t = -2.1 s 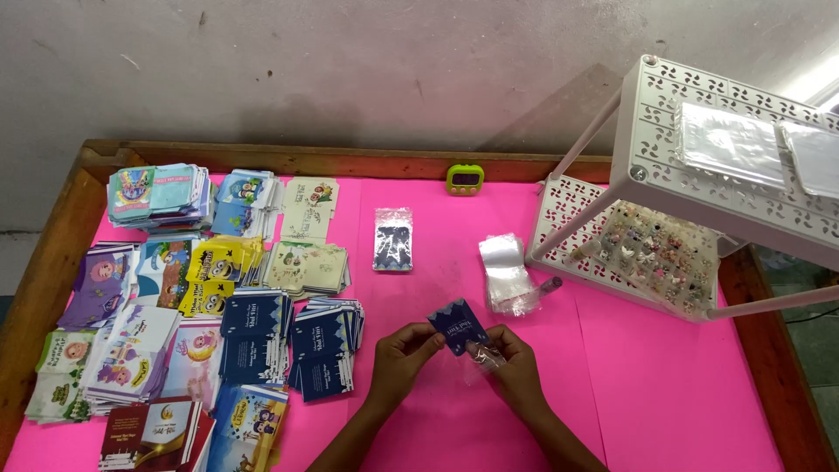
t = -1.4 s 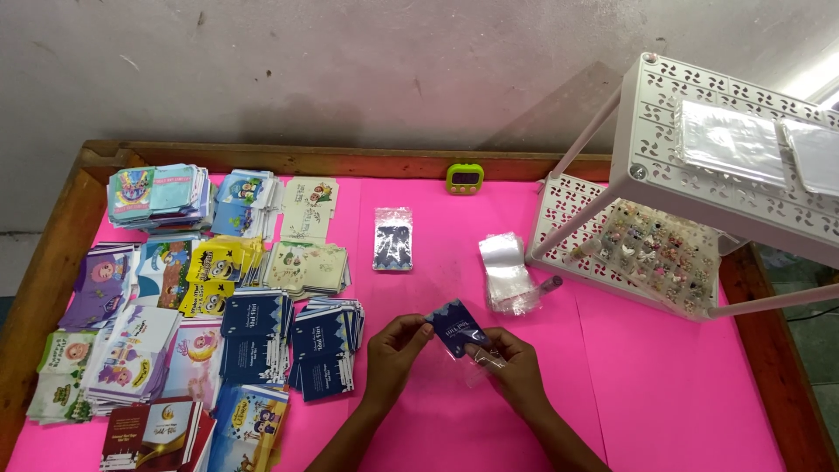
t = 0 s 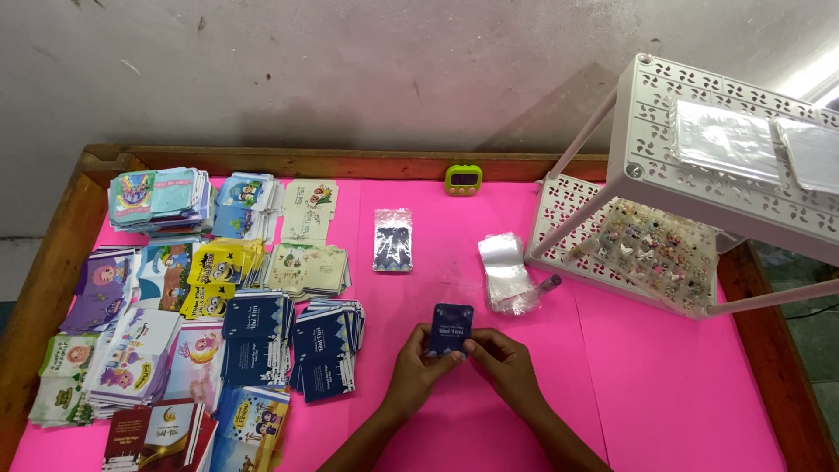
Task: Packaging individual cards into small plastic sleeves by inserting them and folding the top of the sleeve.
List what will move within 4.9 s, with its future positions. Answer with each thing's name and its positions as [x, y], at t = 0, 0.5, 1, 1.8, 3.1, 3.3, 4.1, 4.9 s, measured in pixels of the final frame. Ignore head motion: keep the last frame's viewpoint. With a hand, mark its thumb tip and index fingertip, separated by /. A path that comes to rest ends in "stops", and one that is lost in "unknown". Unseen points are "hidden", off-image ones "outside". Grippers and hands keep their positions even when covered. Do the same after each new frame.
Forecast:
navy card in clear plastic sleeve: [451, 328] [457, 331] [460, 335] [465, 359] [463, 328] [474, 337] [476, 340] [459, 320]
left hand: [460, 353]/[447, 338] [442, 339]/[440, 335] [445, 341]/[439, 339] [452, 349]/[452, 347] [444, 341]/[443, 339] [451, 349]/[450, 346] [455, 353]/[452, 354] [439, 338]/[438, 332]
right hand: [468, 345]/[461, 340] [471, 343]/[474, 344] [482, 337]/[483, 308] [479, 343]/[479, 337] [475, 341]/[476, 341] [468, 349]/[473, 326] [489, 331]/[487, 312] [465, 347]/[466, 338]

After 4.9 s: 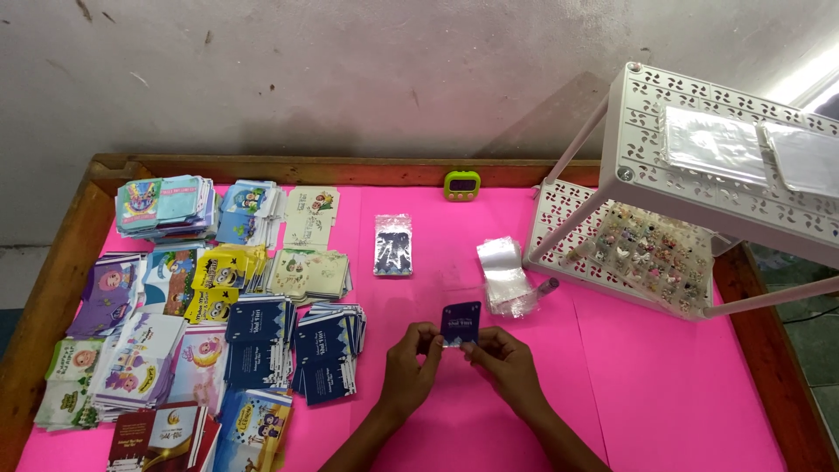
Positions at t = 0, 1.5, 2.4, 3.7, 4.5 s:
navy card in clear plastic sleeve: [460, 323] [388, 256] stops
left hand: [441, 339]/[439, 335] [418, 328]/[414, 312] [419, 329]/[416, 313] [399, 287]/[373, 265] [376, 342]/[332, 328]
right hand: [466, 350]/[468, 341] [403, 276]/[414, 289] [394, 280]/[412, 254] [404, 291]/[416, 261] [440, 368]/[441, 337]

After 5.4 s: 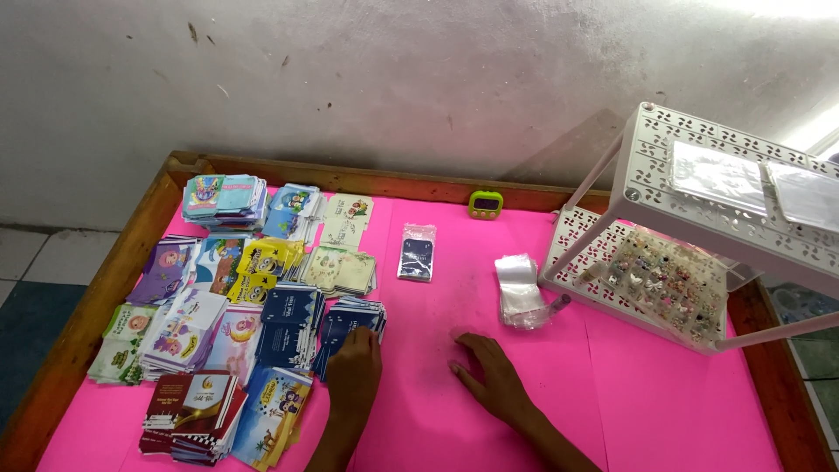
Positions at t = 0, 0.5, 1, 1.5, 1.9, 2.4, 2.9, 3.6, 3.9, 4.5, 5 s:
unfolded navy card with white back: [346, 342] [442, 366] [447, 362] [449, 343] stops
small glue stick: [557, 304] [557, 304] [570, 309] [496, 368] [491, 374] [488, 376] [473, 339] [477, 396] [496, 368] [486, 350] [476, 341]
left hand: [375, 335]/[368, 341] [445, 336]/[442, 335] [469, 361]/[466, 336] [451, 362]/[466, 345] [456, 367]/[464, 350] [456, 366]/[463, 352] [455, 368]/[464, 352] [456, 368]/[463, 353] [456, 369]/[463, 354] [456, 367]/[463, 354] [456, 369]/[453, 338]
right hand: [454, 367]/[456, 339] [523, 337]/[537, 336] [568, 307]/[574, 301] [482, 369]/[487, 352] [480, 374]/[486, 362] [475, 376]/[480, 369] [463, 339]/[466, 332] [466, 394]/[472, 387] [484, 367]/[490, 362] [477, 352]/[481, 344] [464, 342]/[469, 334]

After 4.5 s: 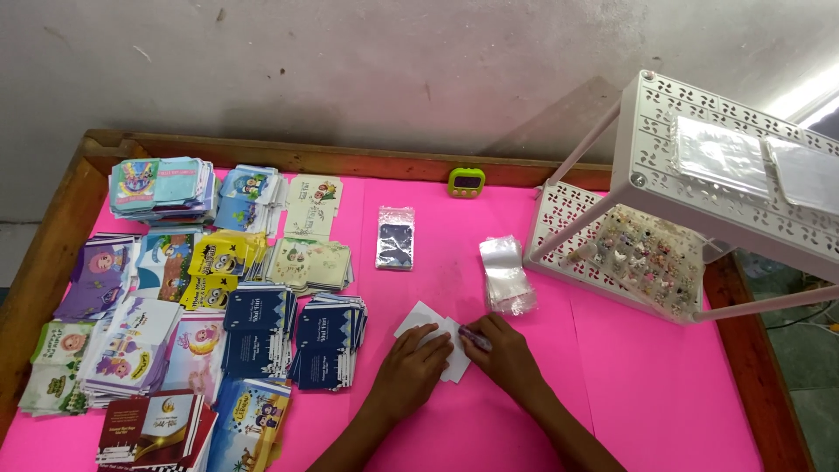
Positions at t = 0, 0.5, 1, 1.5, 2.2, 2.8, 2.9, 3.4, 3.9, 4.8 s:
small glue stick: [475, 338] [463, 329] [479, 353] [481, 354] [463, 331] [479, 338] [481, 347] [485, 350] [467, 334] [477, 357]
left hand: [444, 360]/[451, 345] [445, 360]/[440, 328] [441, 357]/[435, 330] [442, 357]/[436, 328] [441, 360]/[444, 329] [441, 358]/[443, 332] stops
right hand: [465, 341]/[469, 332] [451, 331]/[456, 323] [466, 354]/[471, 346] [466, 357]/[472, 350] [450, 334]/[455, 325] [465, 338]/[468, 333] [467, 350]/[472, 343] [470, 351]/[477, 344] [454, 336]/[459, 327] [463, 359]/[473, 356]

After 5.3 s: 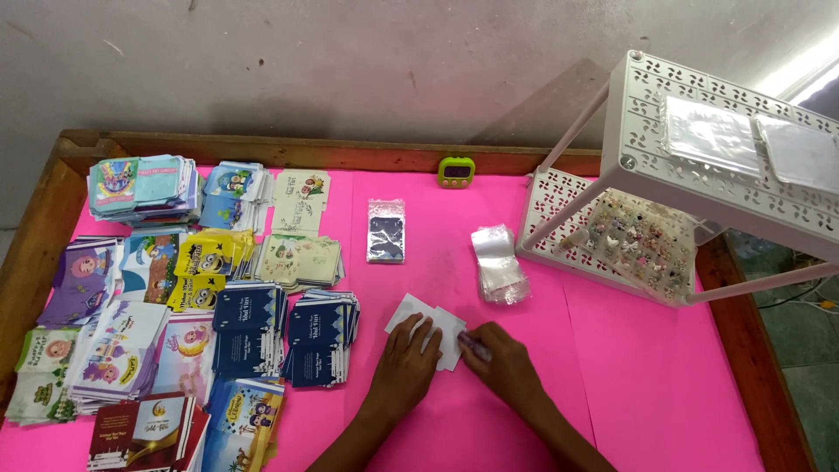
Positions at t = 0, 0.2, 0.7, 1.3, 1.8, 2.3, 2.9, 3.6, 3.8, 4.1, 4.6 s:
small glue stick: [475, 346] [463, 374] [452, 317] [463, 327] [464, 373] [448, 317] [465, 373] [473, 341] [453, 318] [460, 323] [474, 334]
right hand: [460, 350]/[468, 342] [452, 378]/[452, 367] [441, 319]/[444, 311] [450, 330]/[456, 323] [452, 378]/[451, 369] [436, 319]/[441, 310] [453, 375]/[453, 364] [458, 343]/[466, 338] [442, 322]/[445, 314] [449, 325]/[453, 320] [461, 335]/[467, 327]

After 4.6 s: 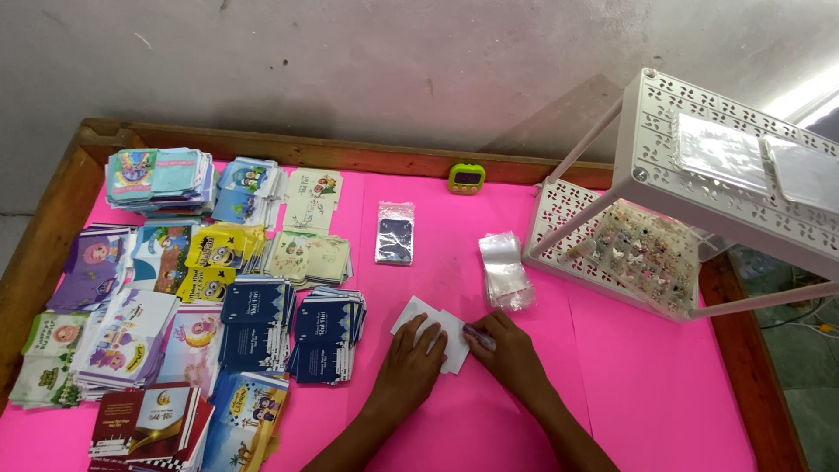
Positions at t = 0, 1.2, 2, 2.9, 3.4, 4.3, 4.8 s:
unfolded navy card with white back: [430, 336] [429, 335] [433, 336] [438, 345] [441, 341] [447, 342] [448, 343]
small glue stick: [480, 338] [457, 320] [476, 367] [561, 287] [549, 291] stops
left hand: [441, 353]/[444, 333] [443, 354]/[444, 323] [443, 354]/[448, 330] [454, 404]/[456, 348] [454, 372]/[456, 349] [437, 371]/[455, 349] [426, 373]/[454, 347]
right hand: [467, 339]/[472, 332] [444, 322]/[449, 313] [463, 369]/[468, 358] [549, 291]/[569, 282] [540, 297]/[560, 284] [456, 369]/[465, 390] [447, 377]/[457, 390]

